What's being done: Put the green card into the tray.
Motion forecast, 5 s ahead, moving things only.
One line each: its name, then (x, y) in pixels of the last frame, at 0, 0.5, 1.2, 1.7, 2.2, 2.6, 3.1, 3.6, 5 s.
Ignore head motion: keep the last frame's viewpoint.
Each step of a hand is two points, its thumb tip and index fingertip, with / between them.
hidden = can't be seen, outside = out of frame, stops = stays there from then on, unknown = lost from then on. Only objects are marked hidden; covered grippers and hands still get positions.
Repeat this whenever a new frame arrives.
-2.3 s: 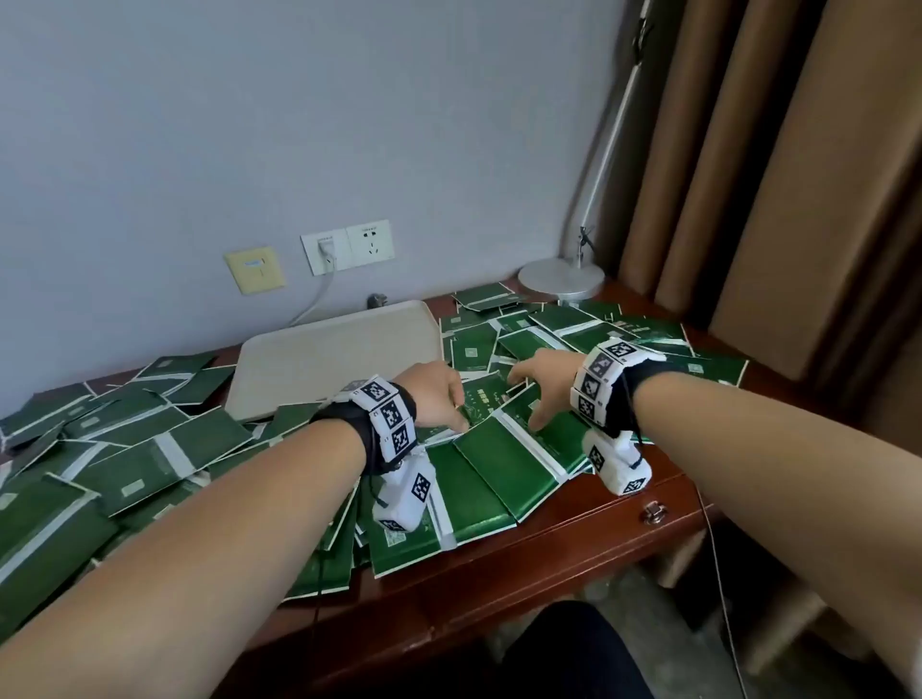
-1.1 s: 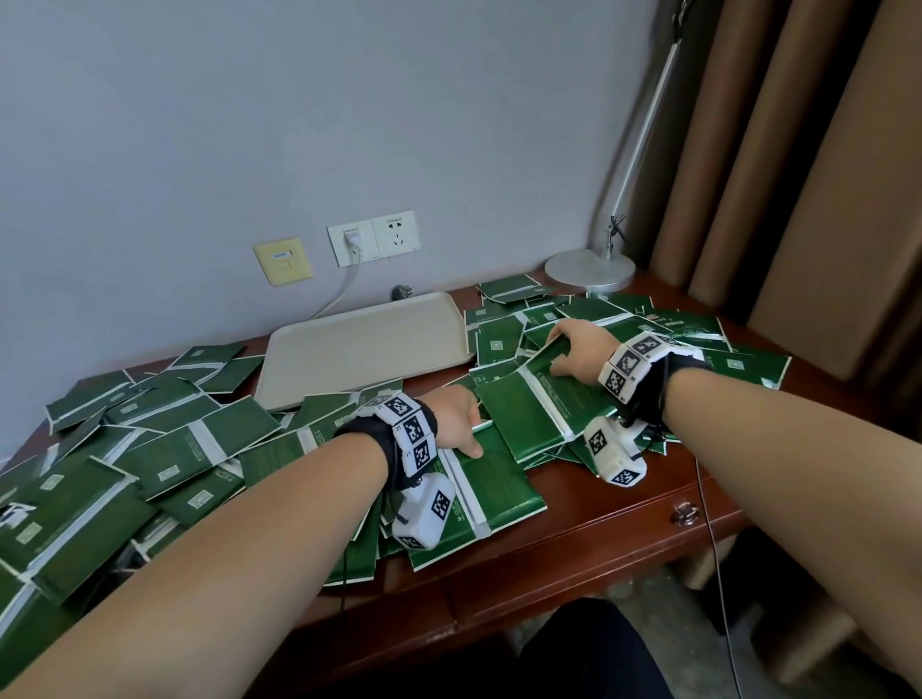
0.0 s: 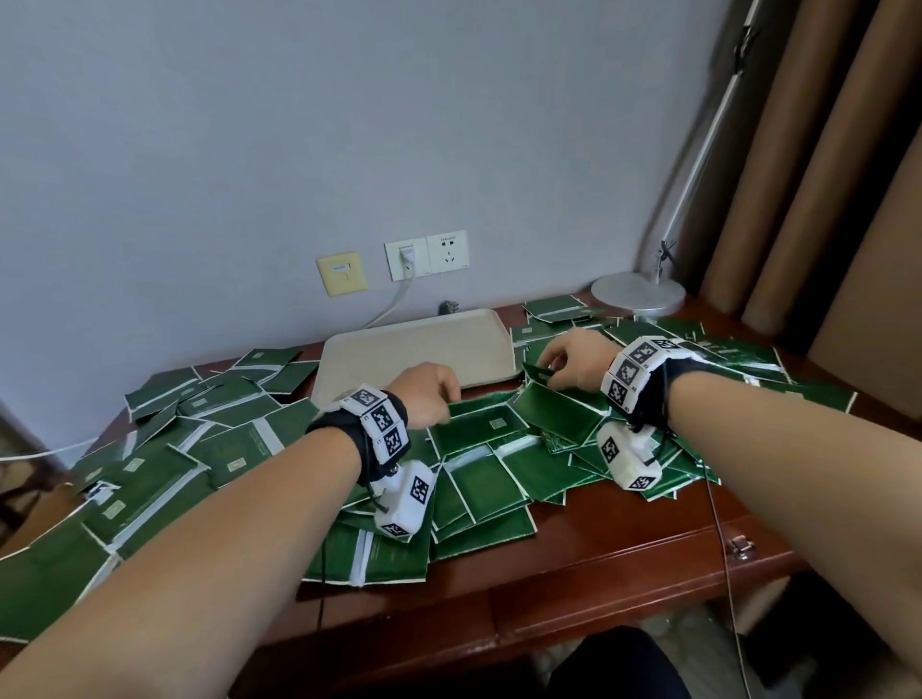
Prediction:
green card: (475, 428) (482, 427) (434, 403) (351, 367) (366, 364) (373, 353) (364, 343) (362, 340) (354, 346)
green card: (555, 408) (557, 411) (530, 363) (434, 338) (429, 354) (415, 352) (403, 338) (400, 336) (415, 333)
left hand: (445, 420)/(458, 406) (473, 430)/(464, 415) (401, 392)/(424, 375) (323, 359)/(336, 350) (355, 358)/(362, 359) (375, 365)/(378, 353) (375, 358)/(375, 345) (379, 355)/(374, 344) (317, 437)/(322, 421)
right hand: (548, 384)/(538, 372) (558, 412)/(566, 381) (549, 351)/(537, 341) (446, 315)/(429, 320) (428, 336)/(416, 334) (422, 353)/(415, 344) (411, 344)/(407, 340) (406, 349)/(414, 348) (388, 434)/(423, 430)

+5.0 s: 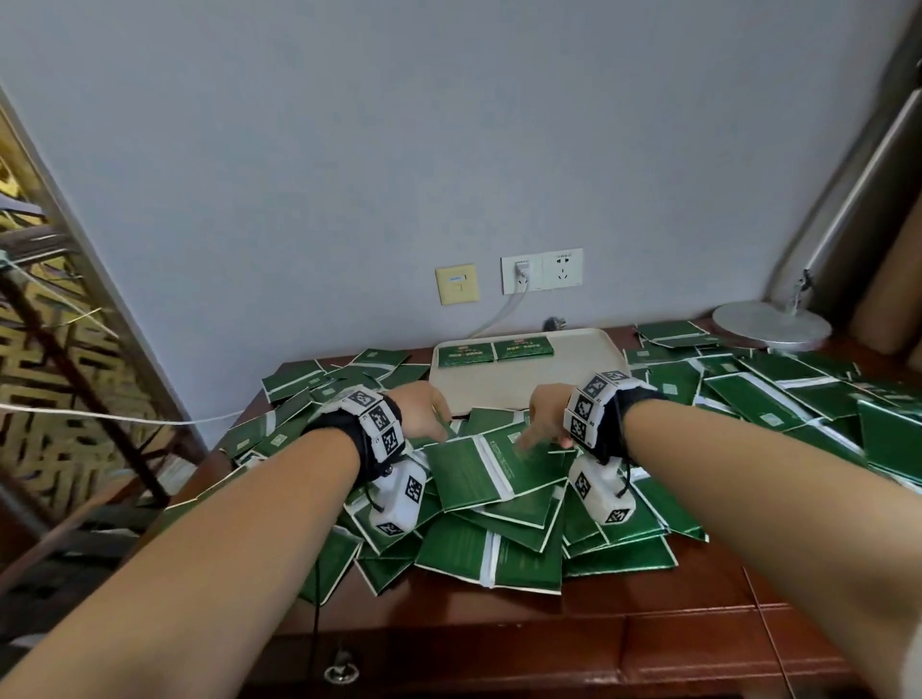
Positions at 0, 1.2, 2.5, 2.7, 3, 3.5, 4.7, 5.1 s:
green card: (487, 421) (539, 431) (528, 421) (527, 418) (522, 445) (537, 441) (526, 343) (527, 340)
green card: (493, 466) (643, 423) (631, 415) (628, 418) (622, 434) (602, 440) (594, 340) (578, 333)
left hand: (447, 436)/(448, 421) (544, 417)/(559, 405) (531, 380)/(531, 373) (511, 385)/(512, 376) (518, 436)/(512, 424) (524, 473)/(517, 447) (504, 335)/(507, 331) (504, 329)/(510, 331)
right hand: (514, 441)/(549, 442) (663, 389)/(642, 375) (648, 379)/(626, 372) (637, 380)/(618, 372) (621, 422)/(616, 409) (620, 466)/(608, 427) (617, 329)/(605, 330) (600, 324)/(590, 328)

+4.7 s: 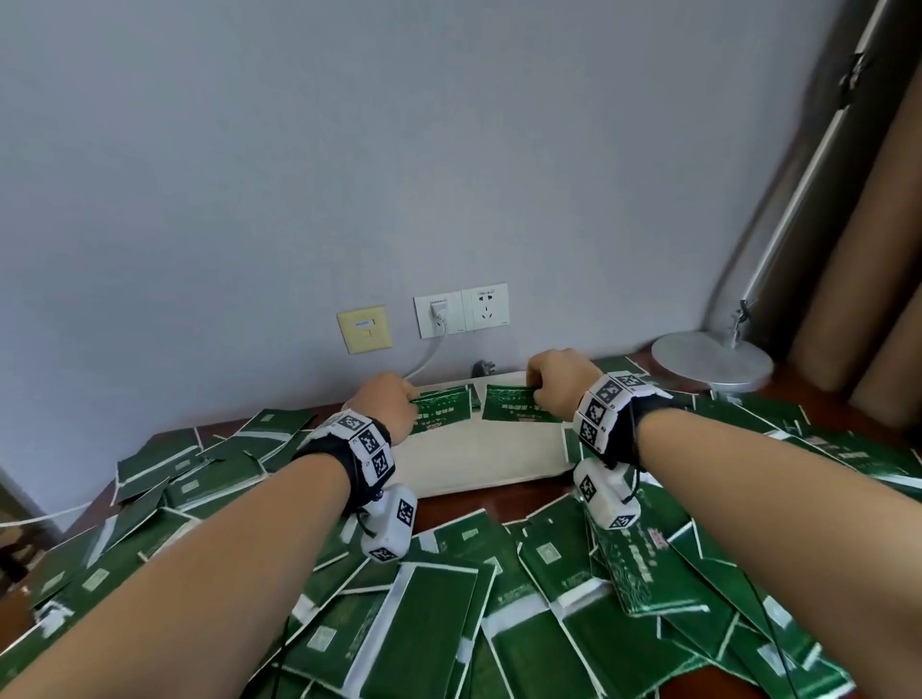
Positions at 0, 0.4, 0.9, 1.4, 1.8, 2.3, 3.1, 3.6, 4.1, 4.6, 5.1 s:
green card: (439, 408) (448, 396) (455, 397) (450, 398) (443, 397) (447, 394) (440, 402) stops
green card: (519, 404) (505, 385) (497, 384) (498, 395) (491, 391) (492, 387) (497, 415) stops
green card: hidden hidden hidden hidden hidden hidden (368, 569) (368, 569) (368, 569) (377, 554) (366, 544)
green card: (386, 627) (386, 627) (386, 627) (386, 627) (386, 627) (386, 627) (386, 627) (386, 627) (386, 627) (421, 603) (421, 598)
left hand: (409, 404)/(416, 396) (418, 386)/(427, 387) (438, 411)/(447, 395) (452, 425)/(458, 402) (449, 426)/(449, 407) (448, 419)/(448, 401) (405, 511)/(410, 466) (338, 596)/(352, 546) (383, 587)/(402, 554) (379, 577)/(377, 574) (362, 568)/(360, 548)
right hand: (543, 391)/(529, 392) (529, 375)/(518, 380) (521, 370)/(513, 374) (514, 403)/(516, 404) (500, 409)/(508, 408) (509, 401)/(497, 383) (501, 483)/(490, 450) (468, 574)/(469, 544) (420, 619)/(460, 565) (436, 610)/(471, 564) (453, 575)/(466, 555)

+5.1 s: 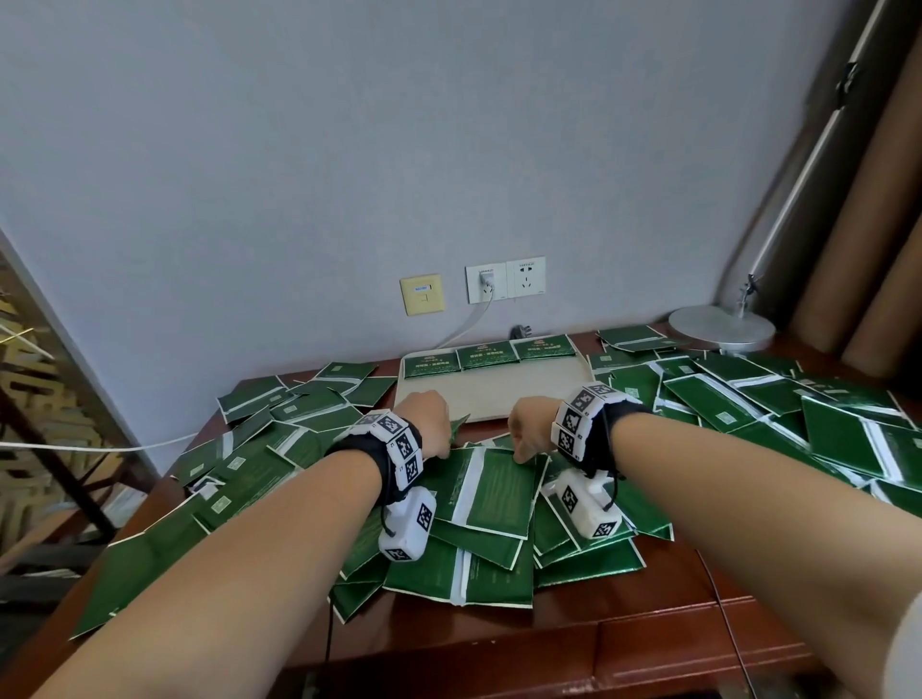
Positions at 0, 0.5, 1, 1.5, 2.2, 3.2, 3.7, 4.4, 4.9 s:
green card: (452, 429) (460, 422) (493, 449) (481, 482) (490, 482) (469, 417) (438, 365) (458, 383) (448, 381)
green card: (483, 490) (538, 462) (608, 433) (578, 478) (574, 478) (556, 403) (520, 365) (493, 379) (486, 377)
left hand: (445, 453)/(441, 442) (439, 416)/(449, 403) (467, 446)/(475, 421) (459, 471)/(450, 462) (497, 505)/(501, 461) (458, 411)/(443, 414) (429, 365)/(422, 364) (455, 392)/(445, 390) (449, 393)/(448, 383)
right hand: (516, 458)/(523, 448) (565, 405)/(548, 402) (607, 402)/(578, 392) (556, 457)/(561, 432) (550, 510)/(558, 445) (578, 389)/(565, 394) (531, 349)/(522, 350) (509, 381)/(500, 376) (500, 387)/(500, 385)

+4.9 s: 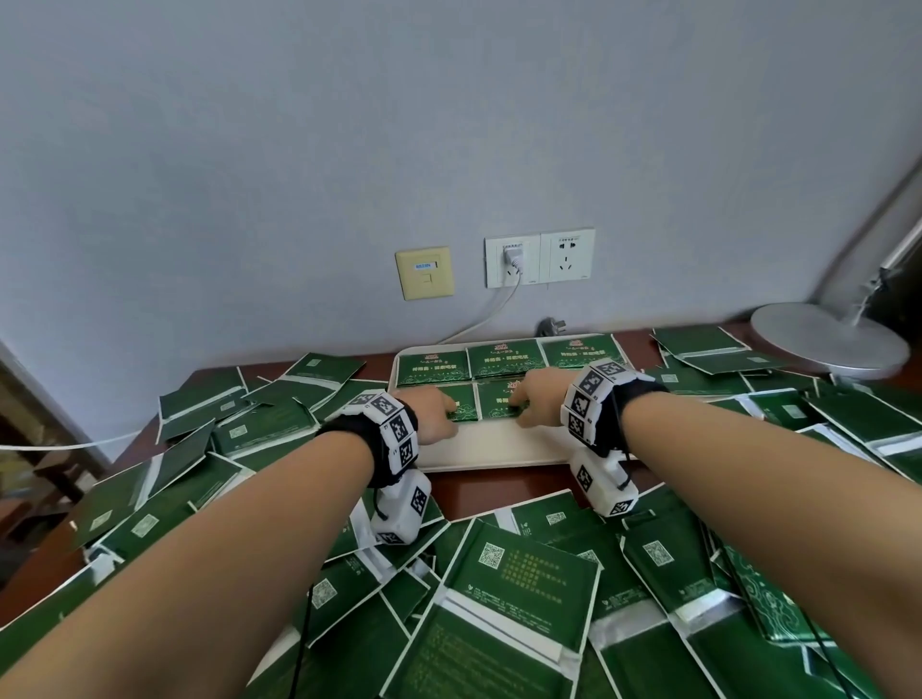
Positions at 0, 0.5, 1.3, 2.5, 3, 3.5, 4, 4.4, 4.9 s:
green card: (452, 402) (451, 397) (431, 405) stops
green card: (504, 620) (504, 620) (504, 620) (507, 587) (565, 539) (563, 534) (564, 532) (587, 576) (556, 585)
green card: hidden hidden (383, 560) (396, 517) (423, 530) (420, 535) (400, 511) (398, 585) (397, 628)
left hand: (453, 421)/(453, 401) (449, 427)/(447, 398) (396, 534)/(403, 493) (372, 533)/(394, 490) (407, 505)/(445, 479) (392, 506)/(416, 496) (400, 472)/(411, 472) (408, 530)/(403, 516) (341, 657)/(396, 572)
right hand: (523, 416)/(523, 409) (519, 416)/(509, 399) (544, 530)/(541, 477) (524, 596)/(517, 494) (585, 487)/(568, 464) (591, 476)/(569, 466) (594, 469)/(567, 461) (619, 540)/(585, 529) (588, 655)/(568, 566)

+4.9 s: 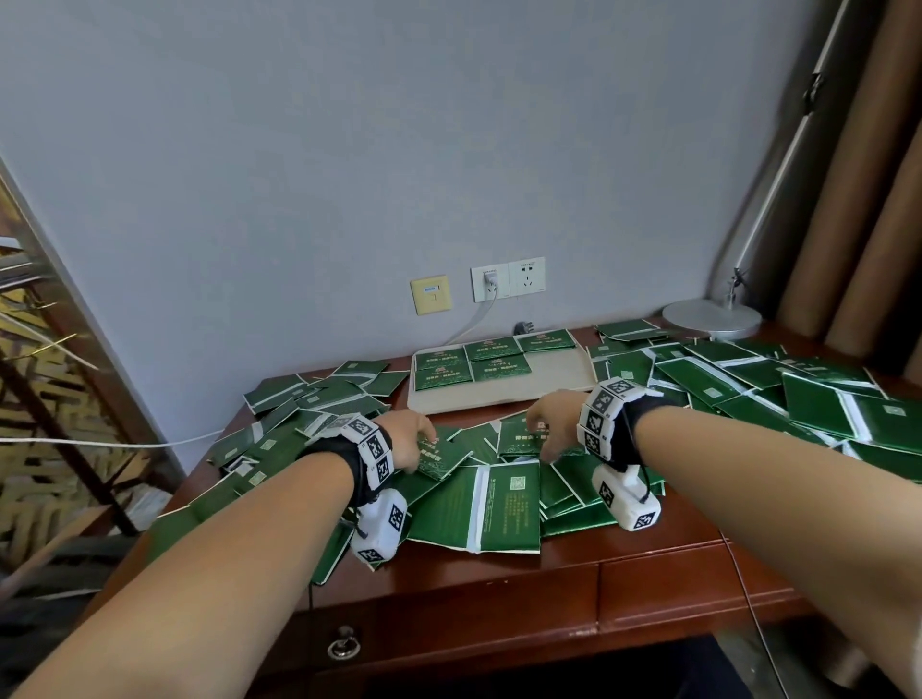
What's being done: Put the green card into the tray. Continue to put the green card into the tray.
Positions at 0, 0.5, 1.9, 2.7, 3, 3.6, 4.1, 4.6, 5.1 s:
green card: (524, 435) (521, 434) (539, 335) (540, 357) (540, 355) (553, 353) stops
green card: (436, 458) (438, 459) (497, 347) (508, 364) stops
green card: (478, 507) (478, 507) (478, 507) (478, 507) (478, 507) (478, 507) (478, 507) (486, 519) (490, 481)
left hand: (408, 470)/(433, 438) (415, 474)/(428, 444) (480, 353)/(480, 359) (502, 375)/(507, 370) (505, 374)/(509, 362) (503, 386)/(501, 373) (515, 472)/(513, 447) (516, 490)/(513, 463) (507, 441)/(499, 422)
right hand: (542, 459)/(531, 428) (547, 459)/(530, 429) (555, 333)/(551, 335) (557, 363)/(555, 367) (556, 364)/(553, 361) (563, 369)/(555, 361) (603, 430)/(579, 404) (599, 451)/(560, 411) (592, 442)/(564, 403)

